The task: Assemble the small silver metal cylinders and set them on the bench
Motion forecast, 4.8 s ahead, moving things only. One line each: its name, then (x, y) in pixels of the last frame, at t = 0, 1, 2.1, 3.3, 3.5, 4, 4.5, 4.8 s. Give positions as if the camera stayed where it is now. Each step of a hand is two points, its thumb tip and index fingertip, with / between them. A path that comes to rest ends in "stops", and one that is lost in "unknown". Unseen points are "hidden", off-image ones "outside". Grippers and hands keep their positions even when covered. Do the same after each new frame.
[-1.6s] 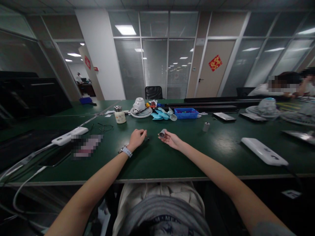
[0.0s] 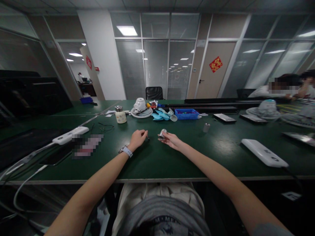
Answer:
small silver metal cylinder: (163, 133) (163, 134) (198, 125) stops
right hand: (162, 133)/(161, 133) (161, 135)/(161, 132) (196, 127)/(201, 121) (188, 117)/(187, 118) (200, 119)/(200, 121) (201, 121)/(199, 123) (204, 121)/(203, 121) (203, 129)/(209, 126)

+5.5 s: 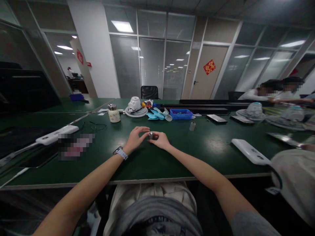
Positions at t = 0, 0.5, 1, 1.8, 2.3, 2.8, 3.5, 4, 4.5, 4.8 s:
small silver metal cylinder: (152, 136) (150, 135) (152, 136) (159, 133) (158, 133) (158, 133) (157, 133) (155, 135) (157, 131) (158, 132)
left hand: (149, 133)/(149, 130) (146, 131)/(144, 129) (147, 139)/(146, 134) (145, 133)/(144, 132) stops
right hand: (148, 141)/(148, 134) (149, 142)/(147, 133) (149, 140)/(152, 136) (160, 129)/(158, 131) (160, 130)/(158, 131) (159, 130)/(158, 131) (156, 137)/(157, 132) (158, 139)/(154, 132) (155, 135)/(157, 128) (157, 132)/(158, 129)

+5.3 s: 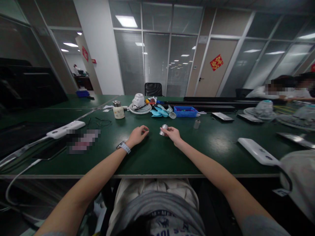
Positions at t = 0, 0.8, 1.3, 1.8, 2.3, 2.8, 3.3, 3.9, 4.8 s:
small silver metal cylinder: (197, 124) (197, 124) (197, 124) (197, 124) (197, 124) (197, 124) (197, 123) (182, 125) (158, 133)
small silver metal cylinder: (164, 130) (210, 125) stops
left hand: (149, 132)/(148, 130) (148, 132)/(148, 130) (139, 129)/(141, 125) (140, 130)/(141, 126) (141, 129)/(142, 126) (141, 130)/(142, 126) (142, 130)/(142, 126) (148, 129)/(147, 126) (154, 129)/(153, 126)
right hand: (161, 129)/(164, 129) (205, 125)/(211, 123) (177, 123)/(176, 118) (146, 141)/(146, 135) (204, 121)/(209, 119) (203, 123)/(208, 120) (196, 121)/(197, 115) (179, 126)/(178, 120) (152, 138)/(155, 124)

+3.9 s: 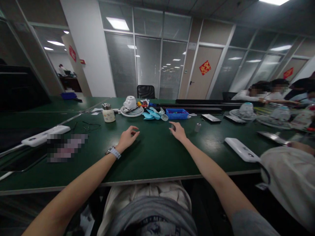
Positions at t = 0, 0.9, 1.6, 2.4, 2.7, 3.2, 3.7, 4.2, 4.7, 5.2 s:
small silver metal cylinder: (173, 127) (149, 136) (156, 133) (155, 133) (157, 133) (159, 132) (159, 132) (161, 132) (158, 131) (154, 131)
left hand: (140, 132)/(138, 129) (145, 132)/(145, 129) (142, 138)/(140, 132) (139, 133)/(139, 131) stops
right hand: (171, 128)/(170, 122) (144, 141)/(147, 127) (152, 138)/(155, 132) (158, 130)/(154, 131) (159, 129)/(155, 131) (161, 127)/(157, 131) (160, 127)/(158, 132) (162, 128)/(159, 131) (156, 130)/(156, 130) (152, 137)/(153, 127)

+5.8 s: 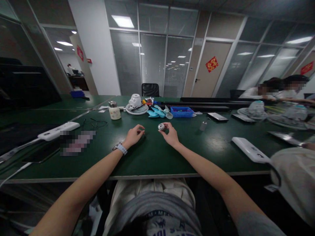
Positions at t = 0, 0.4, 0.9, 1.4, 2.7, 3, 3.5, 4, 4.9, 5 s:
small silver metal cylinder: (161, 127) (162, 127) (162, 128) (161, 129) (159, 132) (159, 132) (173, 123) (194, 124) stops
right hand: (159, 131)/(162, 125) (158, 132)/(162, 125) (159, 130)/(161, 124) (160, 128)/(159, 128) (156, 136)/(156, 129) (158, 136)/(156, 129) (171, 126)/(172, 120) (191, 125)/(196, 121) (144, 143)/(142, 136) (148, 139)/(147, 131)

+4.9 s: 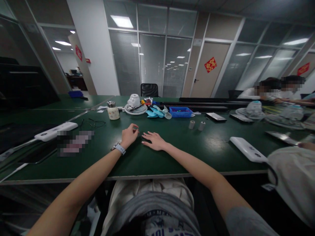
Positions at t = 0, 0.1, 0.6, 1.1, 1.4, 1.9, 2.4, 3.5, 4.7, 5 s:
right hand: (142, 143)/(141, 136) (147, 139)/(146, 132) (187, 121)/(191, 118) (188, 122)/(192, 119) (189, 122)/(191, 121) (189, 123)/(191, 121) (190, 123)/(191, 120) (192, 119)/(192, 120) (189, 121)/(194, 119) (197, 122)/(204, 119)

